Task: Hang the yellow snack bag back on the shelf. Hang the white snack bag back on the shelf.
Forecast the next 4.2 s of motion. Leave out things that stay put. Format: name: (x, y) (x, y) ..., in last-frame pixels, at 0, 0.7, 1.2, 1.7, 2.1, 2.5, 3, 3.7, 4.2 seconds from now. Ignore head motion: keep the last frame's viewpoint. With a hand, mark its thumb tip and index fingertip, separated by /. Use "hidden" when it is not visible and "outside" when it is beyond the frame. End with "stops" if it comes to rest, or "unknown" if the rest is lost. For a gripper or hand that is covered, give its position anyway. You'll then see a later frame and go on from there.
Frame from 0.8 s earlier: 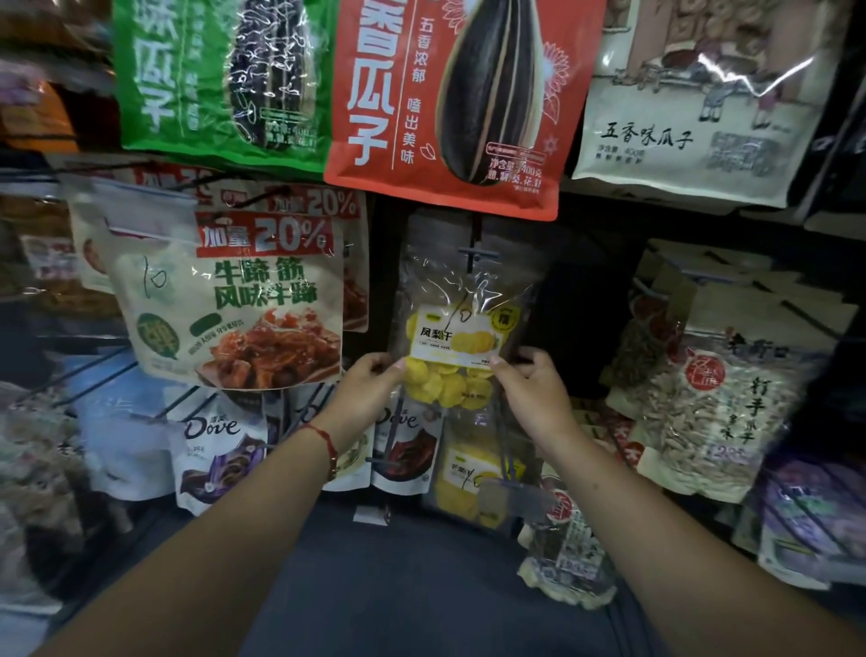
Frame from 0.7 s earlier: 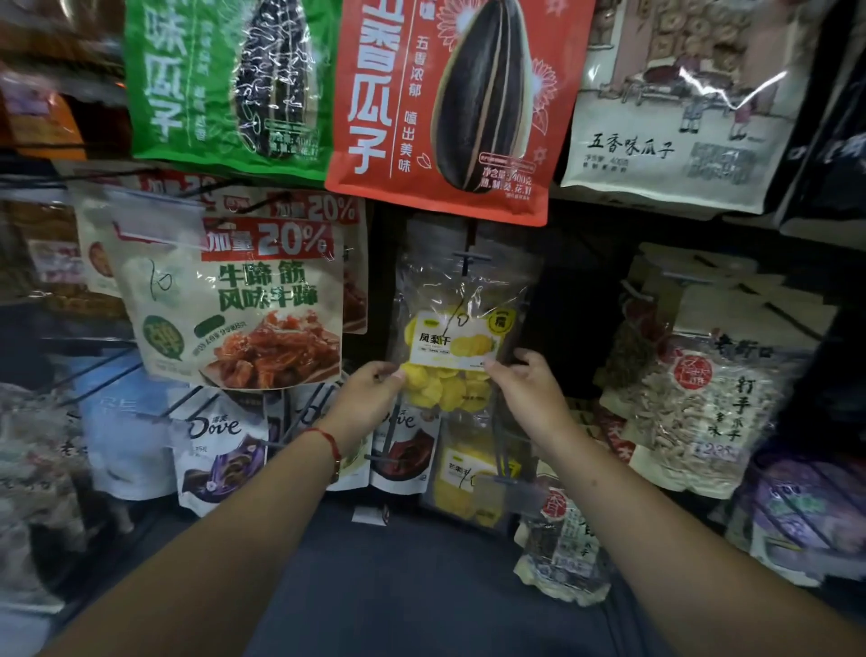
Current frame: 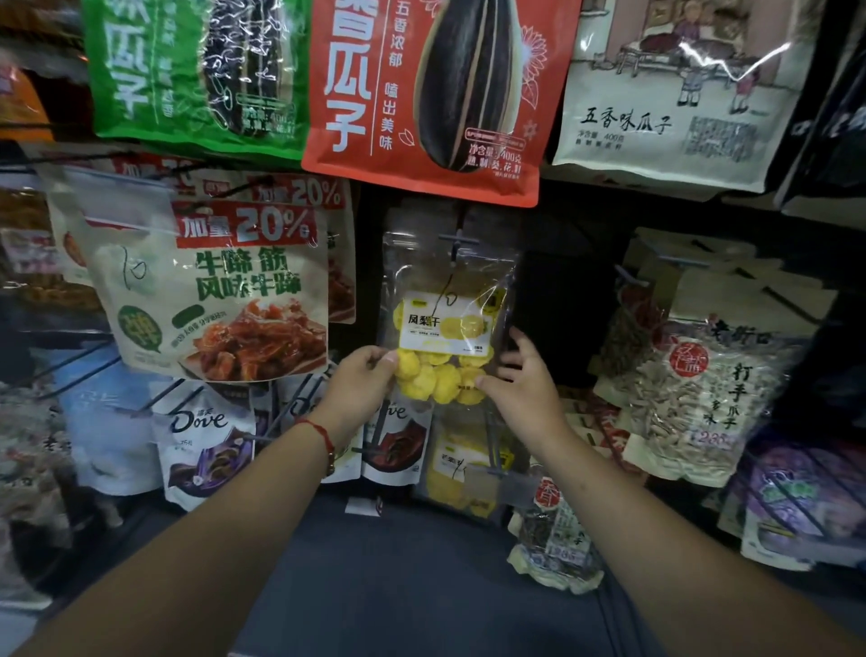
clear bag of yellow dried pineapple: (445, 321) (438, 322) (440, 323) (440, 317) (449, 292) (444, 301) stops
white beef tendon snack bag: (211, 289) (211, 289) (211, 289) (211, 289) (211, 289) (232, 293) (249, 294) (270, 275) (281, 262)
left hand: (393, 350)/(400, 359) (368, 403)/(349, 344) (381, 411)/(386, 348) (384, 361)/(387, 315) (405, 336)/(408, 293) (297, 380)/(318, 342) (184, 349)/(186, 283) (202, 307)/(196, 251) (234, 287)/(222, 248)
right hand: (474, 373)/(511, 325) (429, 430)/(442, 349) (423, 420)/(417, 339) (418, 346)/(425, 296) (450, 339)/(448, 301) (351, 378)/(362, 307) (154, 356)/(168, 265) (256, 319)/(260, 257) (283, 290)/(289, 242)

